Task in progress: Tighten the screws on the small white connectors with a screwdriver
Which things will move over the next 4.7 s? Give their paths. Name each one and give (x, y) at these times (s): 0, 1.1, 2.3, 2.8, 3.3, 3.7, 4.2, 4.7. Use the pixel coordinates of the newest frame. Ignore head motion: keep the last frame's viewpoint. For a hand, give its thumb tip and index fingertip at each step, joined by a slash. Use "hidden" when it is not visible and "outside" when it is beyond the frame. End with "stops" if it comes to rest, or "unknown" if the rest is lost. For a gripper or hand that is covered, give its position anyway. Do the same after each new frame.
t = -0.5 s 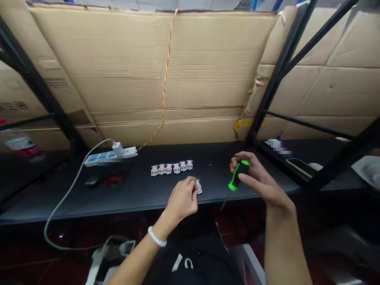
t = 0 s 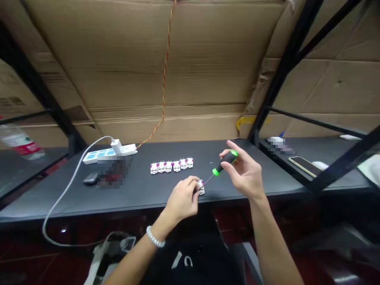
green and black screwdriver: (220, 167) (214, 170) (201, 168) (203, 167) (204, 168) stops
right hand: (223, 162)/(226, 142) (214, 166)/(219, 143) (202, 165)/(197, 147) (203, 165)/(197, 147) (201, 166)/(198, 150) (202, 164)/(198, 149) (205, 164)/(199, 147) (202, 167)/(201, 148)

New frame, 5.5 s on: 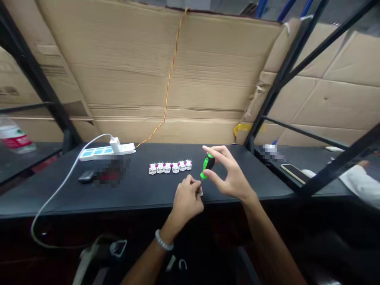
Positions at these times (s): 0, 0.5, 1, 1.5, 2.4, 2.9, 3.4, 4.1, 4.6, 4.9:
green and black screwdriver: (205, 169) (207, 170) (206, 171) (207, 169) (206, 173) (206, 172) (204, 172) (210, 171) (269, 166) (275, 166)
small white and purple connector: (200, 191) (201, 191) (200, 190) (200, 190) (200, 190) (200, 190) (200, 190) (199, 190) (190, 187) (190, 187)
left hand: (196, 195)/(200, 194) (196, 195)/(200, 196) (196, 195)/(200, 196) (197, 193)/(201, 193) (196, 195)/(200, 194) (196, 195)/(201, 195) (196, 195)/(200, 195) (194, 195)/(200, 195) (205, 168)/(209, 170) (207, 164)/(209, 163)
right hand: (206, 170)/(203, 150) (212, 167)/(204, 151) (207, 168)/(200, 154) (209, 166)/(203, 150) (205, 171)/(201, 157) (206, 170)/(202, 157) (208, 168)/(199, 156) (214, 166)/(211, 155) (287, 159)/(296, 148) (290, 160)/(301, 148)

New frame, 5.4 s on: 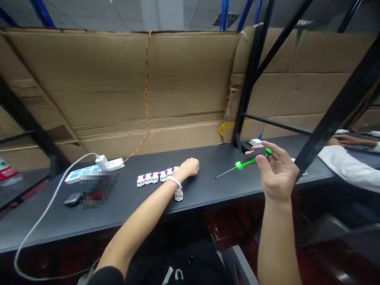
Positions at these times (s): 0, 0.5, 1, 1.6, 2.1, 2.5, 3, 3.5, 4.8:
green and black screwdriver: (245, 163) (239, 165) (229, 166) (218, 170) (197, 175) (191, 175) (191, 175) (190, 176) (177, 177)
left hand: (200, 170)/(199, 168) (178, 185)/(181, 189) (180, 194)/(183, 198) (180, 196)/(184, 199) (181, 197)/(185, 198) stops
right hand: (256, 155)/(263, 143) (247, 156)/(254, 144) (235, 158)/(240, 146) (223, 163)/(225, 151) (201, 170)/(200, 156) (195, 171)/(193, 158) (196, 171)/(193, 157) (194, 171)/(192, 158) (177, 175)/(173, 160)

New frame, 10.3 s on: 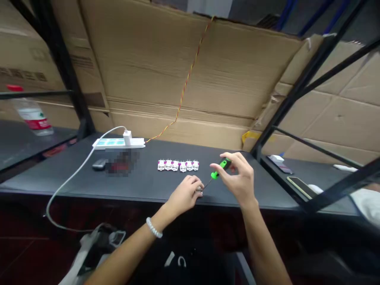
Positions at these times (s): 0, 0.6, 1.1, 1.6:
green and black screwdriver: (217, 171) (215, 171) (236, 168) (186, 178)
small white and purple connector: (200, 190) (201, 190) (195, 182) hidden
left hand: (201, 192)/(204, 192) (200, 192)/(204, 192) (201, 186)/(199, 172) (184, 177)/(191, 178)
right hand: (213, 164)/(217, 157) (211, 167)/(215, 157) (242, 165)/(252, 161) (208, 199)/(207, 195)

